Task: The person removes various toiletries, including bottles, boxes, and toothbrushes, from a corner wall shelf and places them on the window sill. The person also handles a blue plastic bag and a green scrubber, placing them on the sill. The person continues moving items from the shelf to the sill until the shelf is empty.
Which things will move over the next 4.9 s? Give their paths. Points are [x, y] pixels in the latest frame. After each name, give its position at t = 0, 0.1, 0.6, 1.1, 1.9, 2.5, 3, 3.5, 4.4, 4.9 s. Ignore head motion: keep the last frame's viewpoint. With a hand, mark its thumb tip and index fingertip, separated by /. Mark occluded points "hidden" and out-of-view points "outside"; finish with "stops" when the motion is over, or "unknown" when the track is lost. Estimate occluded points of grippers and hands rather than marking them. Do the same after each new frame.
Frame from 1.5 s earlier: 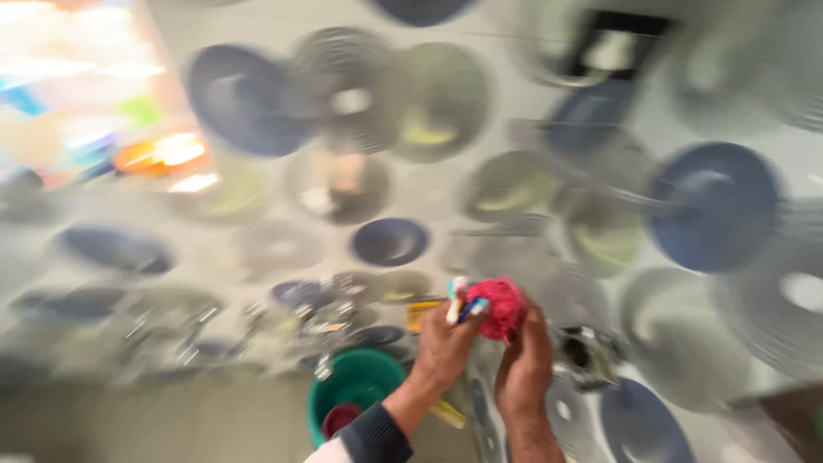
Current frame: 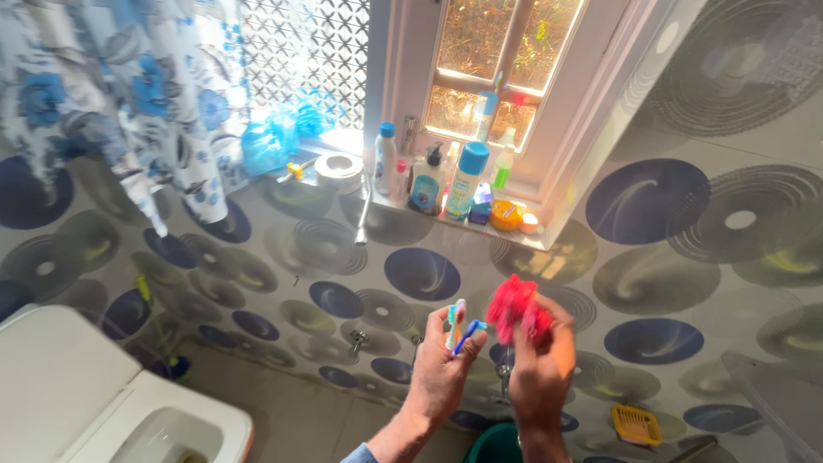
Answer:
red mesh loofah: [517, 309] [533, 273] [539, 199] [532, 207] stops
bunch of toothbrushes: [459, 332] [456, 315] [449, 259] [428, 235] [357, 152] [352, 146] [358, 146] [352, 149] [359, 150] [359, 150]
left hand: [482, 331]/[459, 310] [476, 313]/[467, 312] [467, 252]/[464, 268] [445, 230]/[447, 250] [336, 140]/[354, 158] [308, 134]/[309, 123] [344, 166]/[331, 133] [346, 176]/[345, 157] [356, 169]/[366, 147] [441, 252]/[456, 211]
right hand: [522, 318]/[533, 297] [535, 278]/[550, 263] [543, 208]/[558, 179] [503, 220]/[520, 207] [352, 169]/[362, 180] [348, 159]/[361, 165] [366, 172]/[375, 157] [364, 160]/[375, 144] [372, 166]/[382, 149] [454, 247]/[483, 225]

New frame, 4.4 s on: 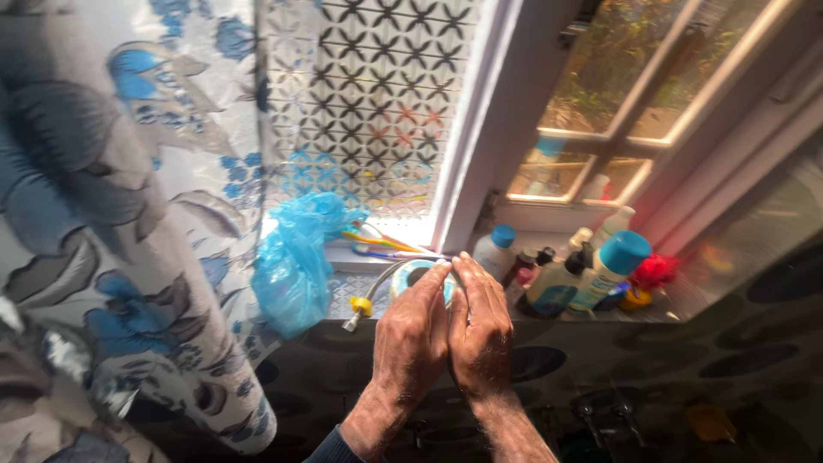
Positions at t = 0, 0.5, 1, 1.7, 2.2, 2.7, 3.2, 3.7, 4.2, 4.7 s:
left hand: [441, 302]/[440, 268] [605, 376]/[599, 316] outside outside unknown
right hand: [457, 290]/[460, 262] [627, 369]/[663, 334] outside outside unknown

